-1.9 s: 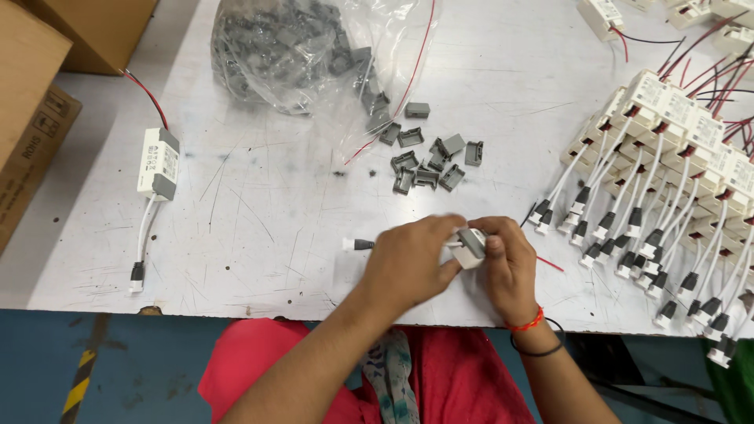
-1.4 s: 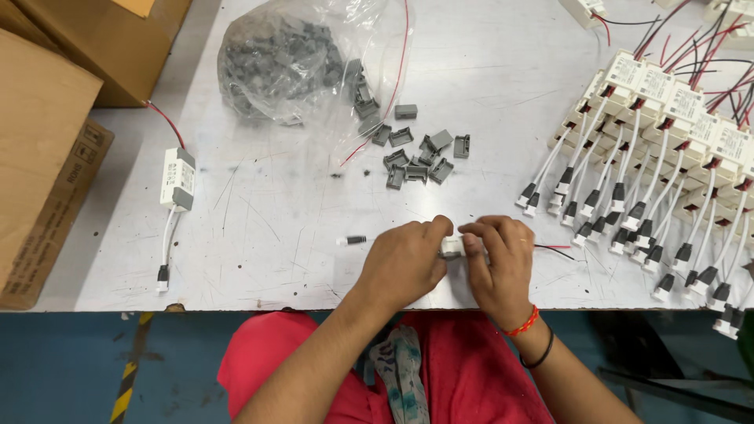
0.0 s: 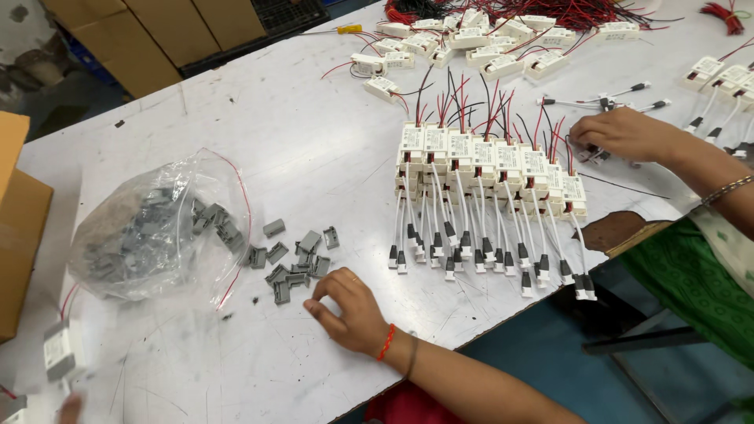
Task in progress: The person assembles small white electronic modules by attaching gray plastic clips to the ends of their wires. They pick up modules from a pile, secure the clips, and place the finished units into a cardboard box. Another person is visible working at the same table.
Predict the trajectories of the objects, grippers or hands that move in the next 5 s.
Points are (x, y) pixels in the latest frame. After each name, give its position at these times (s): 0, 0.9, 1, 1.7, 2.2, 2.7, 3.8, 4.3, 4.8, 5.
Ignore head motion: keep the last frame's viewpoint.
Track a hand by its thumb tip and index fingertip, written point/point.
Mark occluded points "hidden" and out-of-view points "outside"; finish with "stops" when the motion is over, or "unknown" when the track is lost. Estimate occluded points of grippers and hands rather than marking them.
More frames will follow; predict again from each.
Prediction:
white wired electronic module: (61, 351) (58, 335) stops
white wired electronic module: (411, 144) (412, 142) (410, 142) (328, 245) (323, 280) (289, 280) (295, 304) (295, 318) stops
white wired electronic module: (461, 151) (464, 148) (464, 147) (402, 257) (372, 327) (366, 328) stops
white wired electronic module: (436, 145) (436, 145) (435, 142) (362, 250) (348, 309) (334, 319) stops
gray plastic clip: hidden hidden hidden hidden hidden hidden (363, 240) (344, 293) (341, 280) (342, 272)
left hand: (113, 379)/(63, 379) (432, 206)/(420, 198) (438, 205)/(432, 197) (331, 234)/(368, 234) (358, 303)/(356, 314) (286, 289)/(282, 283) (295, 309)/(301, 292) (283, 319)/(302, 302) (278, 316)/(297, 299) (275, 316)/(295, 298)
right hand: (307, 304)/(318, 299) (447, 206)/(467, 176) (446, 200)/(455, 184) (383, 304)/(380, 315) (335, 380)/(324, 377) (368, 371)/(358, 369) (366, 251)/(354, 238) (353, 288)/(335, 281) (357, 300)/(336, 278) (360, 295)/(342, 275)

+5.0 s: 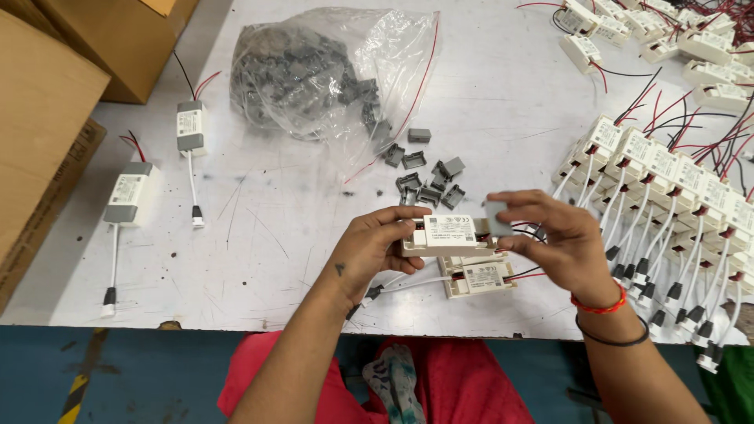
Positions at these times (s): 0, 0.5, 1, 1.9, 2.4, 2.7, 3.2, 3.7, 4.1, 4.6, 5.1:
white wired electronic module: (450, 233) (453, 238) (471, 258) (461, 245) (457, 239) (401, 206) (415, 221) (443, 231) (440, 229) (439, 226) (440, 237)
gray plastic clip: (498, 218) (490, 232) (496, 244) (478, 241) (434, 203) (409, 181) (404, 187) (416, 216) (414, 212) (410, 210) (404, 213)
gray plastic clip: hidden hidden hidden hidden hidden (450, 198) (474, 192) (484, 238) (482, 230) (488, 226) (476, 237)
left hand: (408, 222)/(428, 216) (413, 218)/(432, 219) (476, 279)/(484, 229) (466, 262)/(455, 226) (464, 259)/(448, 230) (418, 207)/(393, 198) (430, 211)/(426, 200) (463, 242)/(446, 212) (459, 230)/(439, 208) (455, 227)/(434, 206) (449, 221)/(438, 221)
right hand: (501, 248)/(498, 221) (486, 264)/(494, 224) (488, 274)/(497, 231) (486, 192)/(469, 222) (488, 164)/(466, 213) (540, 125)/(514, 142) (463, 201)/(471, 176) (492, 254)/(496, 227) (490, 253)/(496, 224) (504, 243)/(505, 220) (462, 260)/(484, 223)

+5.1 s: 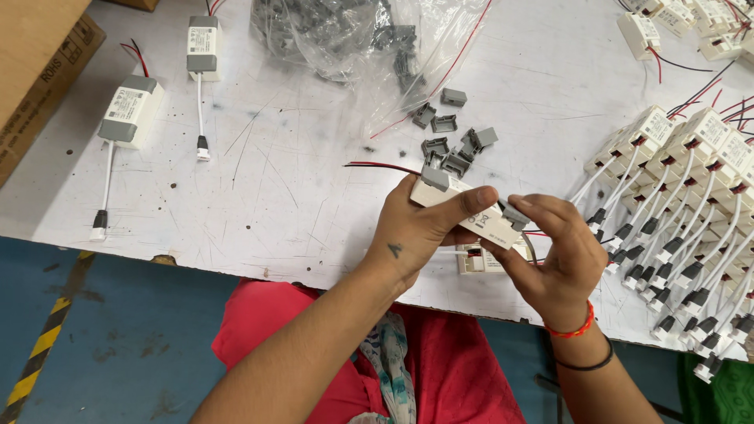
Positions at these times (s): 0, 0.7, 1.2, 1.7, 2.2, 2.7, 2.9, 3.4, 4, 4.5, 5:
white wired electronic module: (469, 210) (467, 194) (482, 217) (481, 205) (495, 239) (500, 236) (497, 242) (493, 227) (483, 228) (434, 191) (489, 256)
gray plastic clip: (435, 178) (441, 179) (455, 199) (469, 221) (451, 250) (504, 254) (511, 252) hidden hidden hidden (453, 258)
gray plastic clip: (514, 214) (496, 214) (510, 228) (526, 244) (545, 262) hidden hidden hidden hidden hidden hidden
left hand: (489, 193)/(468, 193) (479, 207)/(455, 173) (508, 231)/(482, 202) (505, 226)/(485, 186) (496, 273)/(477, 222) (499, 250)/(488, 214) (490, 247)/(489, 219) (468, 231)/(484, 210) (480, 233)/(473, 200) (436, 197)/(422, 173) (469, 247)/(461, 221)
right hand: (486, 238)/(522, 201) (549, 231)/(520, 204) (579, 135)/(526, 177) (614, 137)/(540, 166) (681, 216)/(571, 235) (635, 230)/(537, 220) (639, 215)/(535, 241) (576, 144)/(521, 205) (558, 180)/(494, 201) (443, 120)/(445, 163) (484, 262)/(500, 205)

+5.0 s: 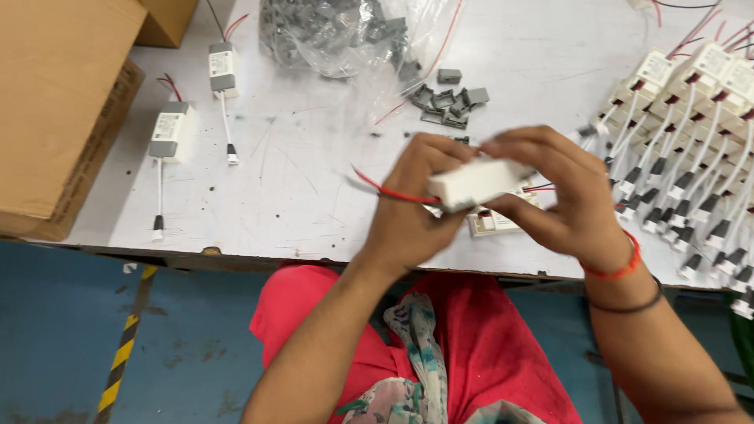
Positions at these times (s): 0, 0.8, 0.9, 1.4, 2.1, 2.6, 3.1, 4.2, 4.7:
white wired electronic module: (477, 184) (459, 186) (463, 191) (460, 171) (444, 144) (229, 115) (239, 136) stops
white wired electronic module: (497, 221) (497, 221) (497, 221) (497, 221) (497, 221) (497, 221) (497, 221) (502, 204) (511, 215)
gray plastic clip: (457, 205) (418, 176) (422, 179) hidden hidden hidden hidden hidden hidden
gray plastic clip: (514, 153) (514, 153) (514, 153) (514, 153) (514, 153) (514, 153) (524, 146) (516, 198) (521, 210)
left hand: (471, 195)/(458, 168) (421, 157)/(425, 159) (427, 158)/(430, 160) (497, 181)/(459, 165) (477, 143)/(433, 130) (256, 142)/(224, 96) (456, 197)/(454, 198) (504, 212)/(522, 201) (540, 199)/(533, 226)
right hand: (486, 206)/(492, 151) (498, 235)/(518, 178) (493, 223)/(510, 179) (549, 152)/(511, 162) (485, 60)/(473, 98) (575, 131)/(567, 145) (516, 153)/(516, 141) (523, 222)/(534, 196) (533, 238)/(534, 203)

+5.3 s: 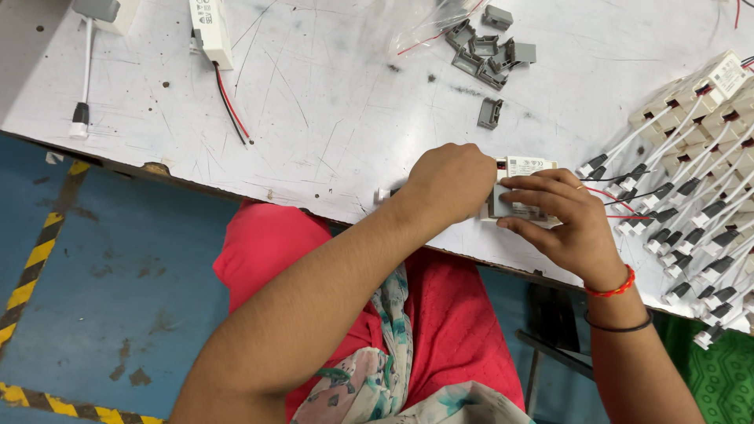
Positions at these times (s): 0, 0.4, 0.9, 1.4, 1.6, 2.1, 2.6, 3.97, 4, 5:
white wired electronic module: (527, 205) (523, 206) (522, 221) (522, 221) (522, 221) (530, 222) (512, 225) (519, 229) (515, 230) (489, 206)
gray plastic clip: (501, 201) (500, 203) (506, 222) (506, 222) (506, 223) (508, 224) (491, 226) hidden hidden hidden
gray plastic clip: (489, 113) (489, 113) (489, 113) (489, 113) (489, 113) (489, 113) (489, 113) (489, 113) (489, 113) (505, 108)
left hand: (472, 186)/(471, 186) (471, 186)/(469, 187) (449, 207)/(460, 201) (426, 191)/(435, 190) (433, 184)/(440, 183) (506, 230)/(471, 207) (495, 238)/(503, 214) (494, 233)/(508, 209) (492, 235)/(505, 212) (489, 220)/(497, 182)
right hand: (503, 226)/(506, 197) (506, 226)/(502, 202) (678, 195)/(587, 164) (655, 139)/(578, 182) (547, 142)/(517, 182) (517, 249)/(527, 203) (511, 245)/(528, 207) (508, 245)/(518, 210) (507, 244)/(516, 210) (500, 123)/(502, 102)

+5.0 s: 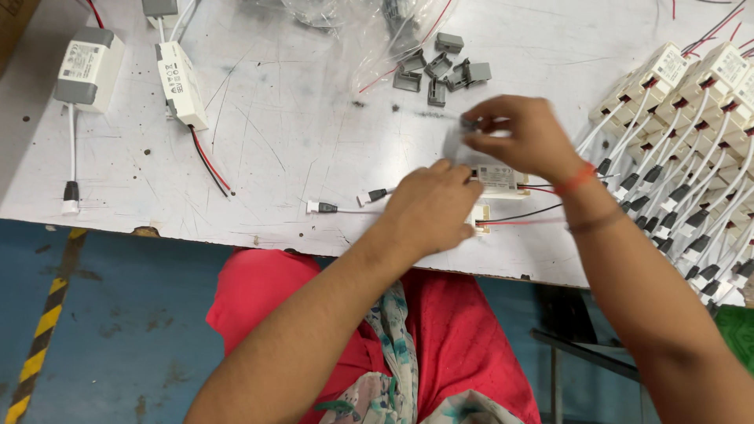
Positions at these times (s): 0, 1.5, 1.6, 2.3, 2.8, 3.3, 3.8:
white wired electronic module: (467, 219) (464, 215) (467, 214) (470, 213) (469, 214) (499, 228) (488, 224)
gray plastic clip: (469, 124) (489, 213) (492, 214) (492, 213) (488, 215) (516, 219) (504, 223)
left hand: (471, 231)/(473, 194) (438, 221)/(452, 198) (441, 220)/(454, 200) (442, 221)/(450, 202) (443, 224)/(463, 194) (502, 241)/(508, 207) (493, 247)/(482, 212)
right hand: (467, 138)/(466, 118) (495, 237)/(492, 217) (500, 237)/(494, 217) (504, 235)/(495, 215) (496, 246)/(496, 216) (507, 237)/(516, 208) (498, 249)/(514, 226)

